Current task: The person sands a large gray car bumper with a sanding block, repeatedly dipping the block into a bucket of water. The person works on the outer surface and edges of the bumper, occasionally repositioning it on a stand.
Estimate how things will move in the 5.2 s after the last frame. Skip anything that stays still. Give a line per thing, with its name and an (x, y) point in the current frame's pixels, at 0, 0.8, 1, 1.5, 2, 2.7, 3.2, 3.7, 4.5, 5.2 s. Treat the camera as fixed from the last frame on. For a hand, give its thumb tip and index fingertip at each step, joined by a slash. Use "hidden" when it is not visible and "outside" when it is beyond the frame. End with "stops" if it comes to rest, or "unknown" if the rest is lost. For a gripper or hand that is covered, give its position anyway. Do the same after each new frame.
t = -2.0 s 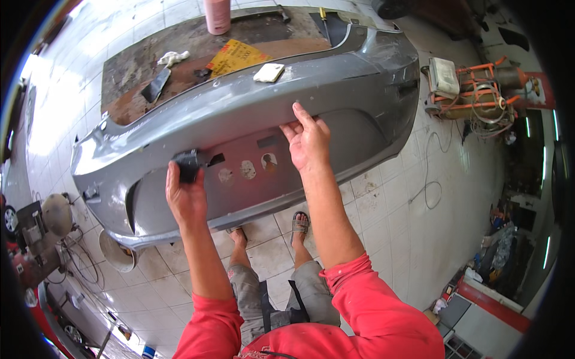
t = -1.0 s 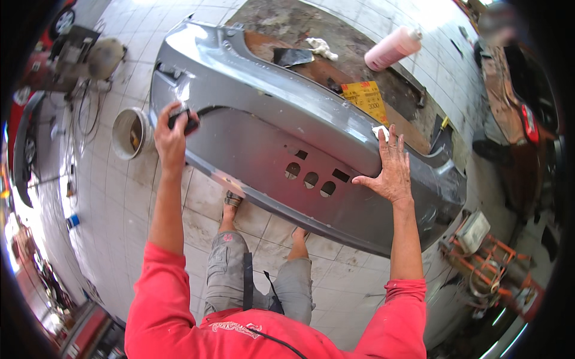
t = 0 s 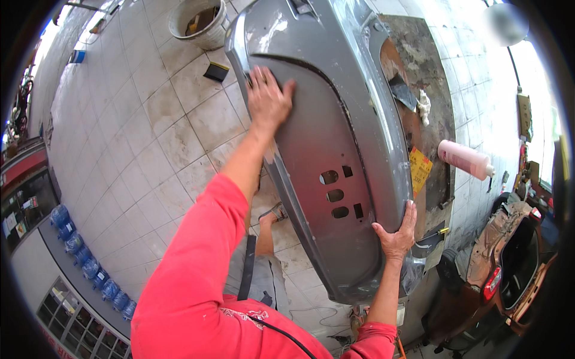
black and yellow sanding block: (254, 79) (244, 60) (349, 77) (281, 50) (243, 49) (336, 61) (283, 29) (238, 25) (255, 88) (275, 141)
left hand: (294, 97)/(267, 78) (288, 73)/(282, 57) (369, 95)/(353, 64) (330, 75)/(303, 50) (293, 44)/(265, 37) (362, 97)/(348, 59) (321, 56)/(301, 31) (265, 35)/(250, 26) (276, 105)/(269, 83) (304, 158)/(288, 138)

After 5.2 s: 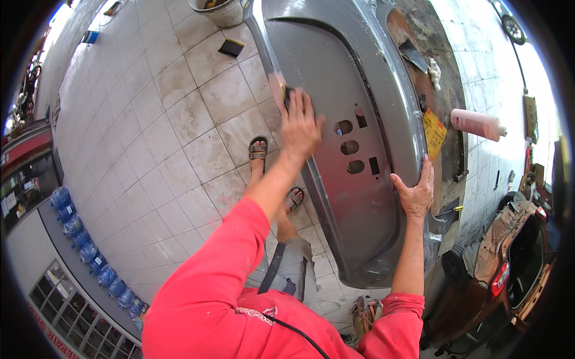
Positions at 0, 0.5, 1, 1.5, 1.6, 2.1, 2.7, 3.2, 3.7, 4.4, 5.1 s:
black and yellow sanding block: (289, 95) (297, 90) (334, 103) (340, 71) (285, 33) (323, 35) (351, 67) (301, 29) (364, 96) (381, 187) (228, 156)
left hand: (318, 113)/(303, 93) (329, 110)/(305, 81) (348, 125)/(333, 92) (353, 91)/(344, 67) (324, 52)/(309, 36) (363, 43)/(337, 40) (376, 65)/(345, 53) (329, 18)/(298, 21) (368, 95)/(360, 86) (369, 208)/(382, 201) (228, 142)/(228, 135)
right hand: (391, 177)/(427, 154) (390, 180)/(427, 158) (390, 184)/(428, 161) (390, 186)/(428, 162) (390, 182)/(428, 159) (393, 186)/(430, 161) (392, 188)/(430, 165) (390, 186)/(428, 162) (405, 171)/(429, 156) stops

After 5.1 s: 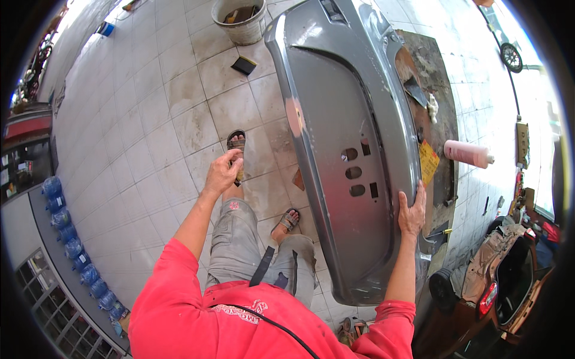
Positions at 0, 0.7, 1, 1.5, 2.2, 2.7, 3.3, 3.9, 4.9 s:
black and yellow sanding block: (238, 172) (232, 96) (231, 73) (231, 43) (217, 77) (238, 179) (236, 228) (244, 251) (309, 313)
folded black and yellow sandpaper sheets: (243, 66) (245, 68) (238, 74) (243, 38) (239, 70) (254, 163) (258, 218) (270, 242) (342, 310)
white plastic bucket: (240, 16) (240, 16) (240, 16) (240, 16) (236, 44) (234, 121) (247, 179) stops
small white rectangular bar: hidden hidden hidden hidden hidden (438, 207) (423, 257) (426, 242) (429, 265)
left hand: (240, 159)/(240, 152) (245, 77)/(253, 66) (240, 78)/(244, 73) (241, 36)/(240, 30) (233, 70)/(230, 62) (248, 167)/(244, 159) (244, 222)/(243, 212) (255, 241)/(249, 234) (325, 306)/(324, 295)
right hand: (401, 192)/(421, 181) (452, 241)/(456, 241) (445, 239)/(444, 240) (440, 238)/(439, 238) (444, 216)/(442, 213) (434, 208)/(446, 210) (420, 249)/(432, 260) (423, 240)/(432, 234) (328, 310)/(335, 294)

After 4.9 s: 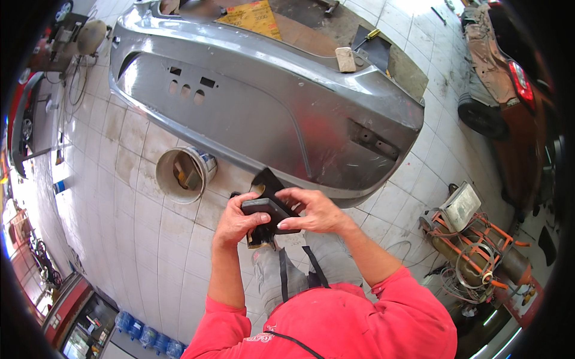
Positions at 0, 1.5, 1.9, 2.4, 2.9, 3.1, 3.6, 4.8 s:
black and yellow sanding block: (259, 237) (195, 178) (193, 177) (190, 177) (280, 110) (213, 44) (187, 60) (209, 112)
folded black and yellow sandpaper sheets: (270, 205) hidden hidden (376, 89) stops
left hand: (269, 216)/(265, 205) (192, 175)/(192, 172) (216, 162)/(216, 164) (182, 175)/(189, 171) (275, 97)/(281, 74) (218, 48)/(216, 36) (230, 58)/(213, 46) (255, 108)/(231, 97)
right hand: (284, 220)/(280, 196) (302, 78)/(317, 47) (331, 66)/(348, 38) (280, 86)/(305, 49) (269, 108)/(269, 78) (310, 140)/(310, 111) (291, 87)/(301, 65) (304, 81)/(316, 61)

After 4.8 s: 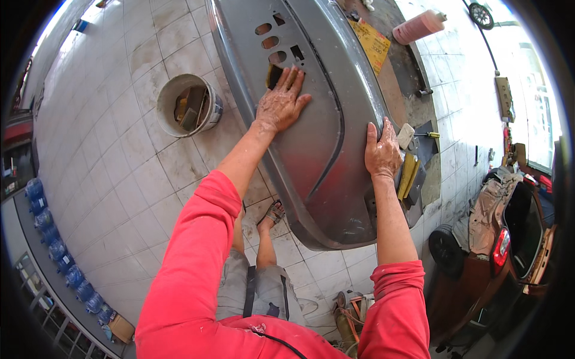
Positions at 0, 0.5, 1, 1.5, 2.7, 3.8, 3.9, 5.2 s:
black and yellow sanding block: (276, 76) (281, 68) (250, 101) (244, 91) (297, 157) (285, 70) (289, 79) (299, 176)
left hand: (315, 110)/(302, 83) (320, 101)/(304, 72) (295, 110)/(266, 91) (285, 100)/(256, 87) (319, 180)/(315, 147) (313, 93)/(311, 78) (317, 93)/(314, 78) (319, 194)/(315, 173)
right hand: (370, 126)/(387, 120) (365, 123)/(388, 120) (363, 121)/(384, 118) (360, 120)/(382, 117) (358, 121)/(382, 119) (355, 120)/(379, 116) (355, 119)/(379, 115) (367, 121)/(388, 118)

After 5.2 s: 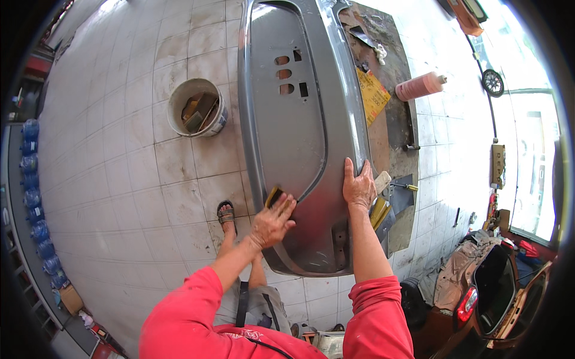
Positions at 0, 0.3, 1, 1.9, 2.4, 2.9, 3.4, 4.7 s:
black and yellow sanding block: (276, 197) (241, 139) (254, 218) (259, 229) (273, 215) (248, 171) (244, 137) (236, 132)
left hand: (291, 218)/(291, 197) (268, 154)/(255, 135) (280, 219)/(255, 207) (274, 218)/(269, 212) (283, 212)/(281, 205) (267, 170)/(256, 161) (271, 131)/(250, 126) (269, 140)/(241, 122)
right hand: (348, 159)/(369, 161) (346, 156)/(367, 159) (357, 158)/(376, 161) (391, 172)/(400, 173) (398, 171)/(400, 177) (396, 172)/(394, 177) (389, 175)/(393, 178) (368, 177)/(383, 174)

